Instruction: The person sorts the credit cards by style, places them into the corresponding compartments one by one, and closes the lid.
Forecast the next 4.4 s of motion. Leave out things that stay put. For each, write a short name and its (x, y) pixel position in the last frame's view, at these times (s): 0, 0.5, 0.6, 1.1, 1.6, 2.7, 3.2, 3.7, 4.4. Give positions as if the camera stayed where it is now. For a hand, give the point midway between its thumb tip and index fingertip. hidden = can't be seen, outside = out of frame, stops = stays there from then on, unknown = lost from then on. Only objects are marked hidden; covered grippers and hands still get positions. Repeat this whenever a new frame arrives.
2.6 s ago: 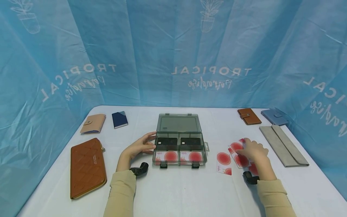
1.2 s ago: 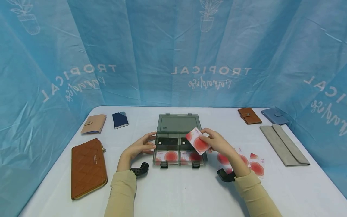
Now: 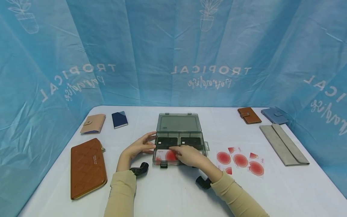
red and white credit card: (224, 162) (224, 162) (224, 162) (224, 162) (223, 160) (194, 148) (193, 151) (192, 156) (191, 156)
right hand: (168, 151) (181, 147) (189, 145) (214, 155) (215, 155) (195, 144) (194, 148) (194, 151) (223, 151)

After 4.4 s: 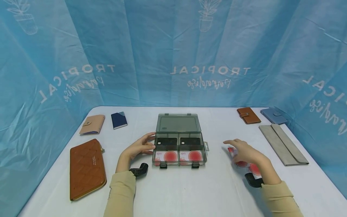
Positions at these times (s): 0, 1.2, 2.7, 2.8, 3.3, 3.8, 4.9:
red and white credit card: (237, 157) (209, 132) (166, 156) stops
red and white credit card: (255, 168) (255, 168) (255, 168) (255, 168) (255, 168) (244, 157) (217, 132)
right hand: (223, 151) (210, 125) (167, 151) (169, 151) (215, 150) (237, 159) (216, 131)

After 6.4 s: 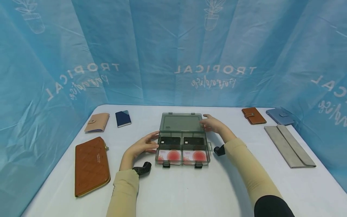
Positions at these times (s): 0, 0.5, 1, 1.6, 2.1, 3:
translucent green lidded card box: (183, 140) (183, 136) (182, 144) (183, 148) (183, 148) hidden
left hand: (156, 138) (156, 138) (151, 128) (169, 160) (169, 160) unknown
right hand: (198, 118) (199, 106) (199, 126) (192, 167) (193, 165) unknown

